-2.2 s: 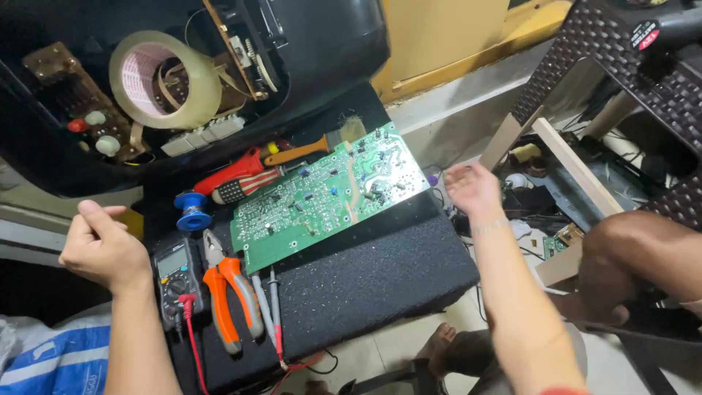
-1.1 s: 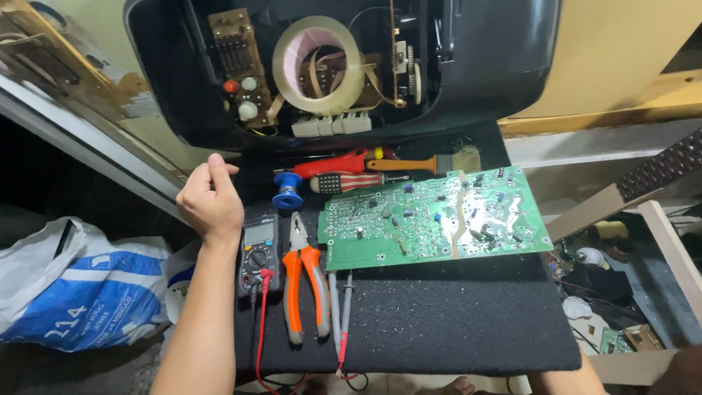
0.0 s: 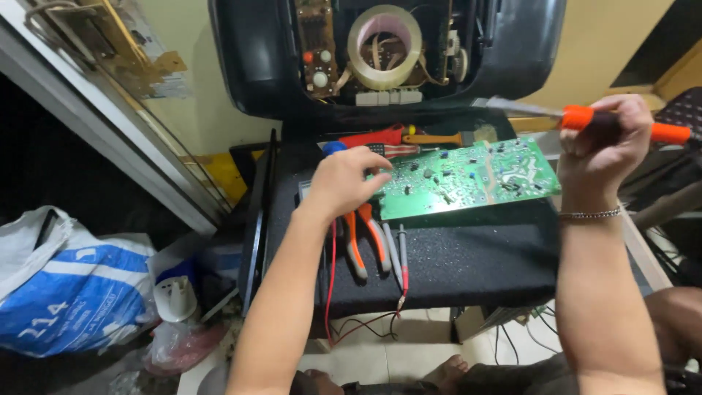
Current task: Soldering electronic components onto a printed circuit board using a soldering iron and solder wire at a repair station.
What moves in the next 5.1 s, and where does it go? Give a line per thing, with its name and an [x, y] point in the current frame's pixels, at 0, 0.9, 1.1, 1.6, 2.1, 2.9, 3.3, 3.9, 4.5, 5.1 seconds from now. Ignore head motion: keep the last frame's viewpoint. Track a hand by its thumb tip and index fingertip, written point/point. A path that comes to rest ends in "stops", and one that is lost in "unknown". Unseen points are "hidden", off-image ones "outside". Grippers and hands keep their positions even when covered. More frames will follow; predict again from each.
orange-handled soldering iron: [581, 117] [518, 147] [515, 155] [487, 173] [477, 178] stops
left hand: [389, 175]/[391, 171] [406, 187]/[404, 188] [404, 186]/[403, 187] [402, 184]/[402, 185] [403, 184]/[402, 186] [402, 184]/[401, 186] [400, 182]/[401, 184] [401, 181]/[404, 182] [401, 182]/[402, 182] [399, 178]/[401, 177]
right hand: [628, 107]/[601, 116] [551, 131]/[538, 144] [538, 141]/[536, 142] [507, 159]/[497, 164] [493, 164]/[487, 169] [492, 163]/[490, 175] [490, 161]/[486, 172] [488, 160]/[486, 172] [489, 161]/[484, 170] [486, 161]/[481, 167]

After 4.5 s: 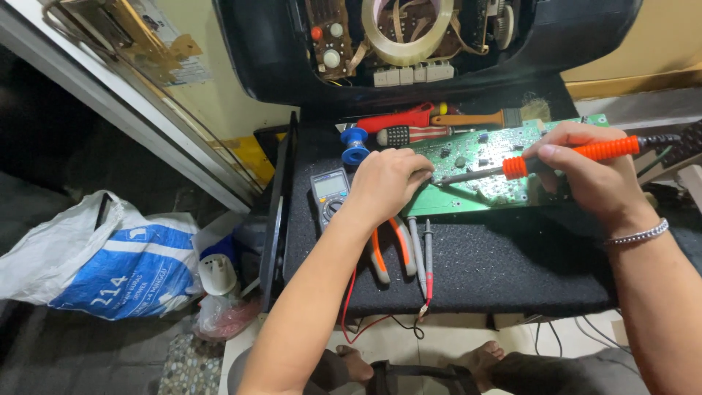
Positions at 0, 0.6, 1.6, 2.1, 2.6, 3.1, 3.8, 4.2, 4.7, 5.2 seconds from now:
orange-handled soldering iron: [518, 167] [521, 157] [519, 164] [522, 164] [531, 161] [524, 161] stops
right hand: [537, 150]/[530, 160] [535, 142]/[528, 150] [539, 146]/[532, 158] [544, 144]/[534, 154] [556, 139]/[547, 151] [546, 140]/[536, 153] [544, 138]/[537, 153] [543, 136]/[539, 148] stops

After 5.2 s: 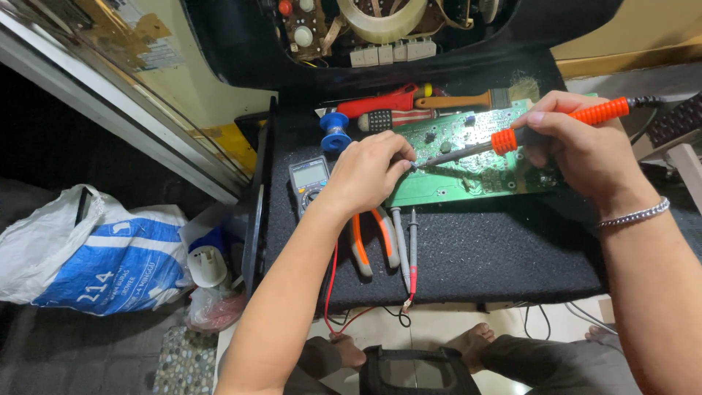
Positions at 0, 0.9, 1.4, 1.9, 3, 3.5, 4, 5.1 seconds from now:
small blue electronic component: [412, 167] [410, 157] [409, 156] [411, 156] [412, 153] [412, 152] [412, 152] [407, 149]
left hand: [407, 161]/[408, 162] [402, 154]/[404, 154] [403, 154]/[404, 155] [404, 154]/[405, 154] [406, 150]/[410, 151] [406, 151]/[408, 152] [405, 149]/[408, 151] [399, 145]/[402, 149]
right hand: [528, 116]/[523, 129] [534, 116]/[522, 127] [533, 118]/[523, 129] [531, 119]/[522, 130] [548, 114]/[536, 124] [542, 117]/[529, 126] [551, 118]/[535, 127] [538, 121]/[525, 130]

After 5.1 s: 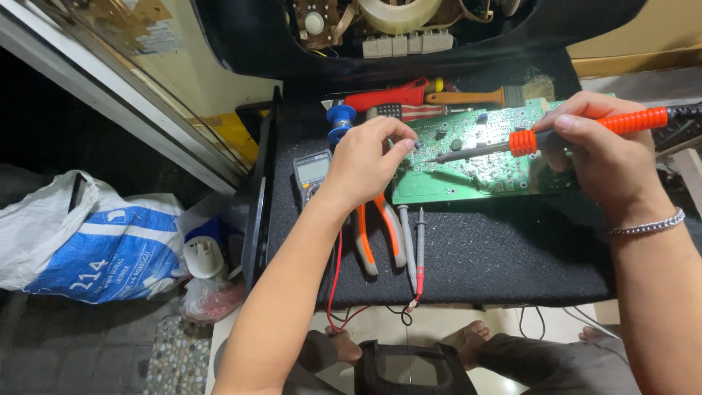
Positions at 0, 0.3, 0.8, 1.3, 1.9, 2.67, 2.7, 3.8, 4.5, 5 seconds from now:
orange-handled soldering iron: [525, 143] [521, 145] [520, 145] [521, 145] [543, 118] [548, 112] stops
small blue electronic component: [417, 145] [416, 146] [417, 151] [414, 153] [425, 170] [452, 186] [452, 186] hidden hidden hidden
left hand: [409, 140]/[412, 144] [409, 142]/[411, 146] [410, 148]/[412, 152] [406, 154]/[412, 153] [416, 170]/[423, 171] [447, 186]/[447, 185] [447, 186]/[447, 185] [450, 200]/[452, 191] [453, 205]/[449, 190] [452, 200]/[445, 189]
right hand: [557, 120]/[542, 129] [549, 123]/[537, 131] [548, 122]/[536, 132] [550, 121]/[537, 131] [582, 98]/[565, 108] [588, 92]/[569, 103] [588, 92]/[569, 103] [595, 90]/[576, 103] stops

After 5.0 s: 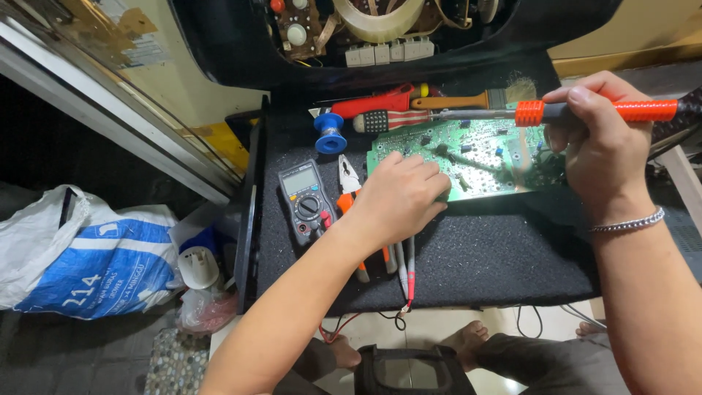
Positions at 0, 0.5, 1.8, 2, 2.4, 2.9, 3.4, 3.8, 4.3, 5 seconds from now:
orange-handled soldering iron: [532, 113] [533, 113] [534, 103] [537, 104] [546, 105] [546, 105] [493, 119] [482, 128] [500, 120] [497, 116]
blue solder wire spool: [329, 133] [329, 133] [329, 123] [333, 124] [354, 108] [397, 138] [423, 153] [438, 158] [437, 161] [447, 170]
left hand: [441, 204]/[434, 194] [449, 191]/[436, 190] [345, 127]/[323, 115] [349, 134]/[327, 112] [360, 122]/[354, 81] [424, 152]/[404, 133] [430, 145]/[440, 140] [459, 180]/[440, 149] [457, 177]/[439, 146] [461, 189]/[448, 156]

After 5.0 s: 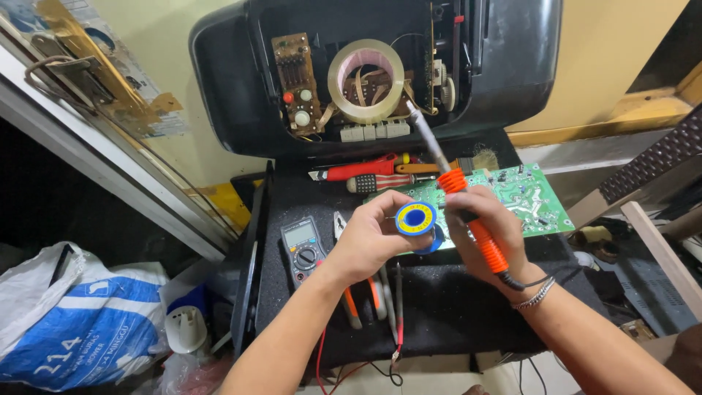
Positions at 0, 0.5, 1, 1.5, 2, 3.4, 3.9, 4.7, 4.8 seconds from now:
orange-handled soldering iron: [453, 183] [440, 192] [447, 184] [446, 186] [444, 186] [485, 191] [475, 204] [469, 207] [469, 208]
blue solder wire spool: [420, 226] [415, 221] [417, 219] [417, 217] [416, 216] [342, 199] stops
left hand: [432, 242]/[421, 214] [431, 237]/[418, 212] [431, 231]/[421, 208] [431, 226]/[421, 206] [430, 224]/[420, 206] [362, 209]/[355, 198] stops
right hand: [451, 208]/[444, 198] [437, 221]/[437, 204] [443, 213]/[445, 195] [437, 223]/[450, 196] [443, 217]/[451, 195] [515, 171]/[502, 187] [496, 180]/[484, 192] [488, 183]/[479, 195] [488, 184]/[479, 196]

